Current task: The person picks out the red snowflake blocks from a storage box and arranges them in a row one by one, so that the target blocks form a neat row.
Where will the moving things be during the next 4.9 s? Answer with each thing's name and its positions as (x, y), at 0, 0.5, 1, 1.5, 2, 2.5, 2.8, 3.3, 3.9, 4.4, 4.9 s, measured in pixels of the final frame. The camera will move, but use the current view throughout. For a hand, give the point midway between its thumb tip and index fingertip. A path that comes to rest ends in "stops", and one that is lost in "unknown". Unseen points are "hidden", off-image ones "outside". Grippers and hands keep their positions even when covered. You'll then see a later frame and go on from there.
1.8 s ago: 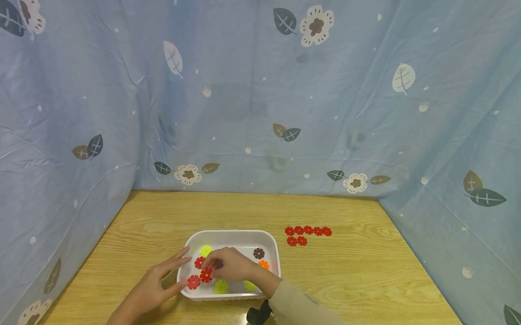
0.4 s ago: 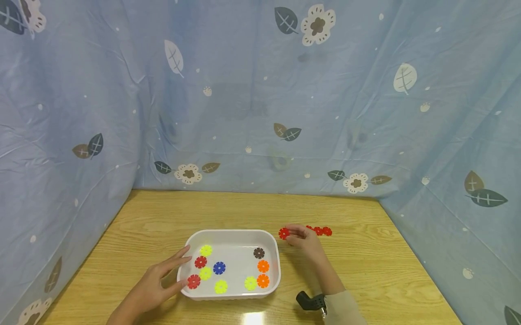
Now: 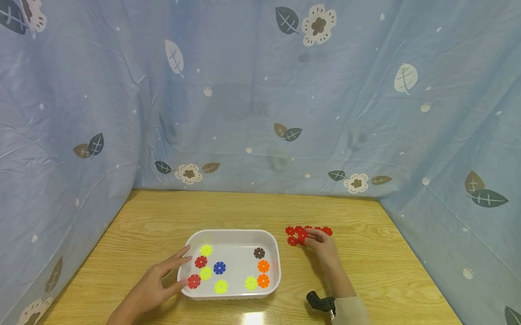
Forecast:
red snowflake block: (301, 235) (312, 236) (313, 239) stops
right hand: (307, 236) (317, 239) (318, 240) (317, 239) (287, 234) (240, 243) (217, 254) (196, 271) (193, 285) (195, 288) (197, 288)

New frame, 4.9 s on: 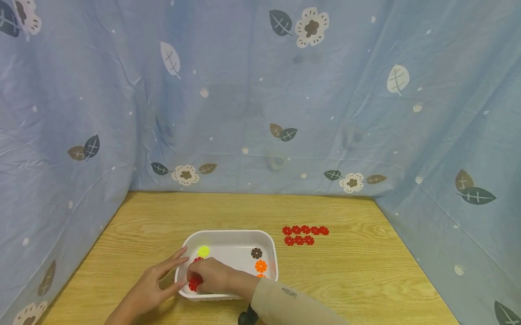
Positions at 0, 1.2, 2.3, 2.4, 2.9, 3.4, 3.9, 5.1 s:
red snowflake block: (194, 283) (259, 240) (320, 235) (320, 235) (319, 238) stops
right hand: (194, 289) (261, 241) (324, 238) (325, 237) (323, 239) (323, 240) (325, 238) (240, 240)

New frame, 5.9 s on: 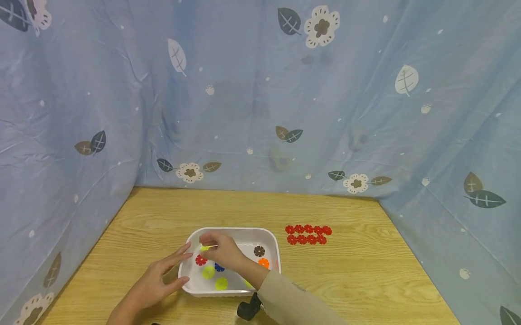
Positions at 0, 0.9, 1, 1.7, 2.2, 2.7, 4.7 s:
red snowflake block: (201, 259) (201, 260) (201, 260) (203, 261) (205, 253) (211, 244) (331, 236)
right hand: (199, 248) (200, 261) (199, 262) (201, 264) (205, 252) (212, 244) (336, 238)

